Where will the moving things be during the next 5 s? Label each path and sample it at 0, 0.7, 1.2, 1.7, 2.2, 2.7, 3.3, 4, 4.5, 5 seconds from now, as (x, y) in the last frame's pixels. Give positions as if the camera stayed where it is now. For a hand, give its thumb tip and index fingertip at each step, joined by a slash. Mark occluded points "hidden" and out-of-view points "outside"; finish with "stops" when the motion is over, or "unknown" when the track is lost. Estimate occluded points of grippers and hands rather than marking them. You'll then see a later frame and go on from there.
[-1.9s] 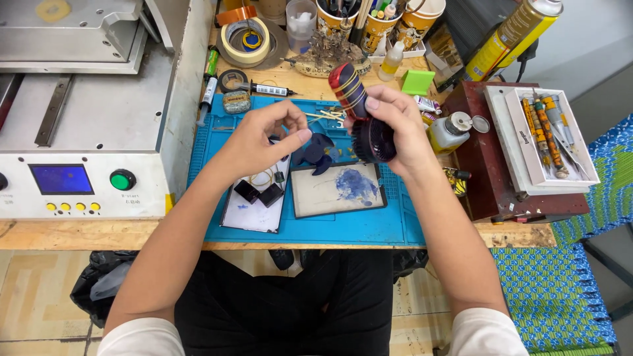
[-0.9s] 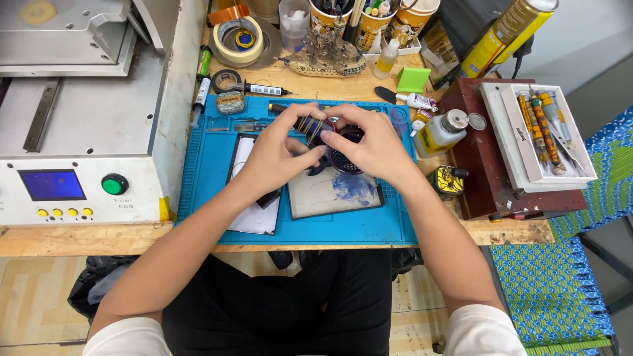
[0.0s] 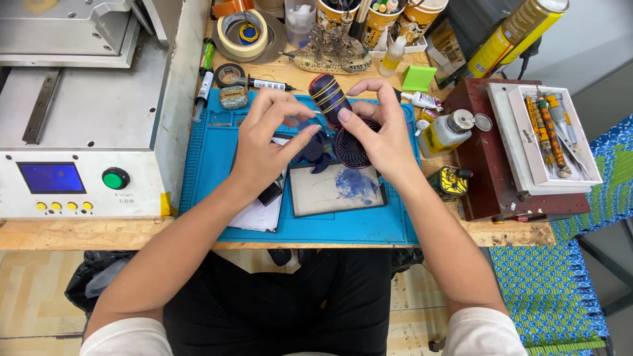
dark purple handheld mini fan: (344, 122) (332, 125) (383, 93) (384, 162) (381, 208) (375, 213) (366, 217) (331, 129) (332, 121) (300, 165)
yellow rubber band: hidden hidden hidden hidden hidden hidden hidden (258, 173) (251, 113) (289, 138)
left hand: (315, 123)/(312, 113) (313, 121)/(320, 117) (233, 77)/(249, 72) (208, 200)/(220, 194) (230, 192)/(227, 191) (225, 197)/(228, 196) (243, 179)/(238, 173) (252, 169)/(252, 167) (253, 111)/(255, 106) (281, 126)/(286, 121)
right hand: (342, 115)/(348, 92) (330, 124)/(338, 100) (389, 75)/(398, 60) (380, 167)/(395, 137) (379, 215)/(392, 183) (370, 222)/(384, 189) (362, 226)/(373, 191) (325, 137)/(325, 95) (333, 131)/(328, 99) (297, 175)/(289, 122)

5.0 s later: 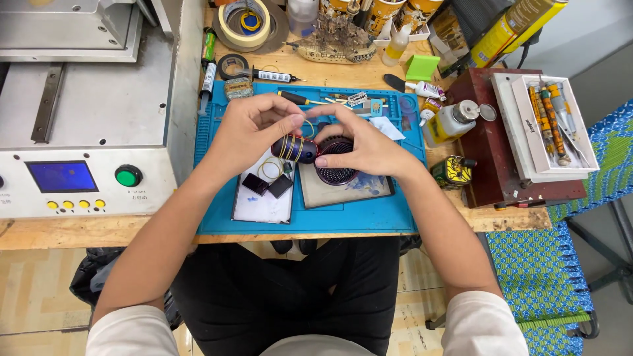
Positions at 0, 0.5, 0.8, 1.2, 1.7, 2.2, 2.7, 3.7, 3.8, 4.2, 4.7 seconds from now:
dark purple handheld mini fan: (316, 155) (320, 155) (340, 117) (352, 107) (326, 189) (338, 129) (338, 112) (332, 120) stops
yellow rubber band: (306, 129) (299, 120) (325, 128) (322, 113) (304, 180) (317, 119) (325, 103) (317, 112) stops
left hand: (298, 117)/(303, 112) (282, 97)/(290, 102) (314, 135)/(312, 131) (311, 122)/(309, 122) (299, 124)/(313, 159) (309, 143)/(324, 130) (310, 121)/(319, 115) (305, 120)/(308, 118) stops
right hand: (314, 165)/(304, 112) (322, 159)/(310, 135) (342, 120)/(340, 96) (355, 107)/(347, 93) (330, 193)/(309, 176) (333, 135)/(329, 115) (337, 111)/(338, 86) (328, 127)/(327, 92) stops

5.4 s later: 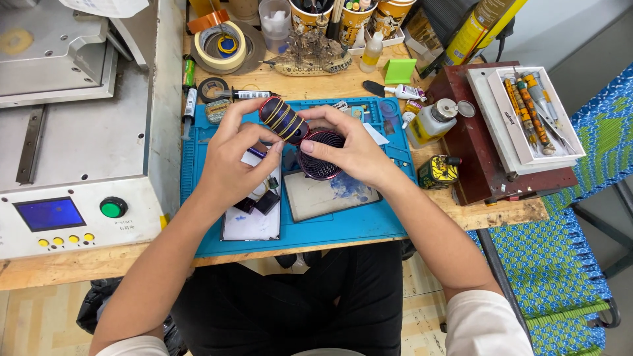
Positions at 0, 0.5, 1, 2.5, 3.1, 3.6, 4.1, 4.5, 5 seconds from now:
dark purple handheld mini fan: (303, 137) (303, 140) (344, 122) outside outside (355, 323) (351, 324) (344, 326) (344, 322)
yellow rubber band: (291, 132) (291, 133) (314, 135) outside outside (346, 323) (342, 318) (334, 318) (334, 313)
left hand: (277, 141)/(277, 142) (277, 143)/(276, 144) (294, 154)/(301, 151) (334, 340)/outside outside (333, 337)/(319, 296) (327, 326)/(318, 310) (322, 324)/(309, 310) (321, 319)/(302, 298)
right hand: (301, 144)/(296, 113) (302, 145)/(296, 116) (343, 128)/(341, 94) outside outside (348, 334)/(357, 297) (346, 330)/(354, 294) (341, 331)/(345, 297) (343, 330)/(348, 296)

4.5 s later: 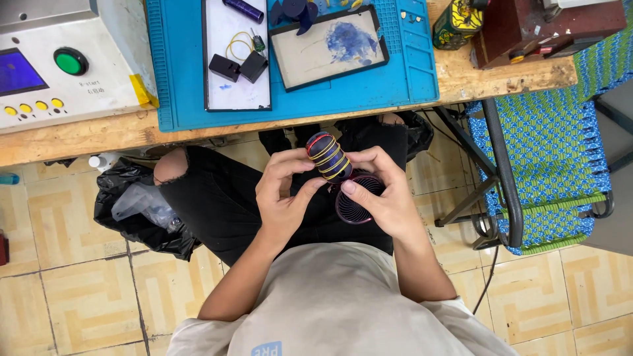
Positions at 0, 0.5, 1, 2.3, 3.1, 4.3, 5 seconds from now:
dark purple handheld mini fan: (344, 178) (345, 176) (339, 184) (339, 167) (337, 165) (336, 162) (332, 170)
yellow rubber band: (334, 170) (334, 167) (326, 164) (329, 157) (324, 155) (323, 152) (299, 138)
left hand: (322, 176)/(308, 163) (321, 174)/(300, 153) (310, 164)/(311, 148) (319, 159)/(314, 157) (311, 156)/(310, 156) (310, 154)/(308, 153) (291, 151)/(293, 154)
right hand: (342, 184)/(346, 153) (344, 183)/(349, 154) (335, 193)/(341, 148) (326, 178)/(335, 139) (327, 178)/(333, 145) (327, 177)/(331, 144) (324, 184)/(326, 154)

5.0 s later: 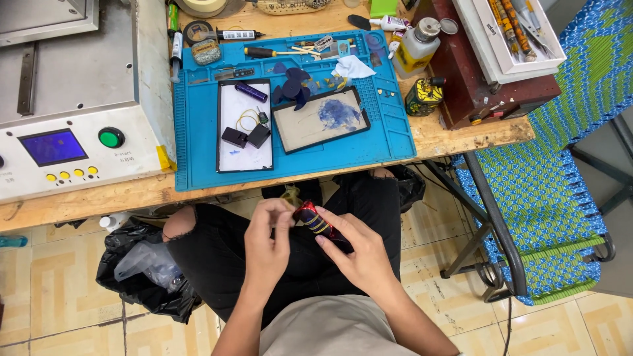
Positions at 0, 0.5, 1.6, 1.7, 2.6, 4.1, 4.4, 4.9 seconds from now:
dark purple handheld mini fan: (322, 225) (328, 248) (324, 255) (324, 254) (327, 258) (333, 285) (340, 251) (345, 269)
yellow rubber band: (293, 198) (291, 216) (309, 231) (309, 232) (316, 243) (312, 271) (306, 247) (308, 254)
left hand: (286, 210)/(288, 212) (276, 211)/(276, 212) (301, 221)/(307, 214) (303, 222)/(309, 214) (310, 237)/(310, 231) (299, 250)/(318, 258) (295, 266)/(306, 273) (279, 215)/(306, 247)
right hand: (316, 238)/(316, 211) (325, 255)/(320, 214) (321, 251)/(314, 209) (321, 250)/(315, 208) (323, 252)/(308, 230) (317, 271)/(309, 266) (332, 237)/(321, 221) (341, 256)/(325, 241)

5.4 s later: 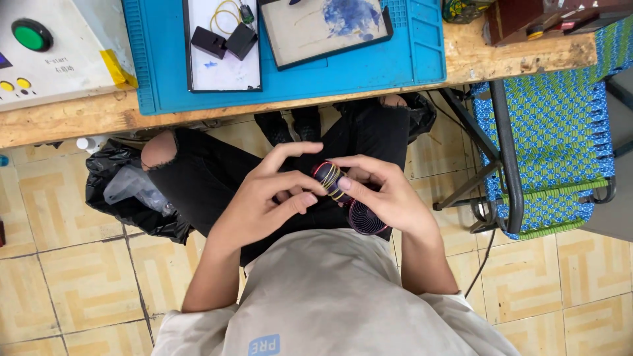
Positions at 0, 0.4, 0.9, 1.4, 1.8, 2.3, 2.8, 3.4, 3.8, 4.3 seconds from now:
dark purple handheld mini fan: (346, 196) (341, 184) (336, 181) (337, 178) (334, 174) (329, 170) (326, 168) (330, 159) (342, 161) (338, 147)
yellow rubber band: (327, 180) (326, 166) (323, 162) (325, 159) (322, 157) (320, 156) (319, 157) (322, 148) hidden hidden
left hand: (315, 199)/(325, 192) (310, 166)/(312, 164) (311, 170)/(307, 157) (314, 165)/(310, 156) (308, 163)/(308, 153) (310, 156)/(308, 145) (313, 156)/(305, 149) (312, 149)/(307, 140) (306, 148)/(309, 114) (306, 124)/(310, 103)
right hand: (341, 183)/(328, 161) (335, 174)/(328, 146) (334, 174)/(339, 143) (334, 171)/(340, 148) (331, 171)/(337, 149) (323, 170)/(328, 148) (317, 173)/(321, 149) (321, 165)/(328, 144) (338, 147)/(338, 133) (335, 129)/(327, 122)

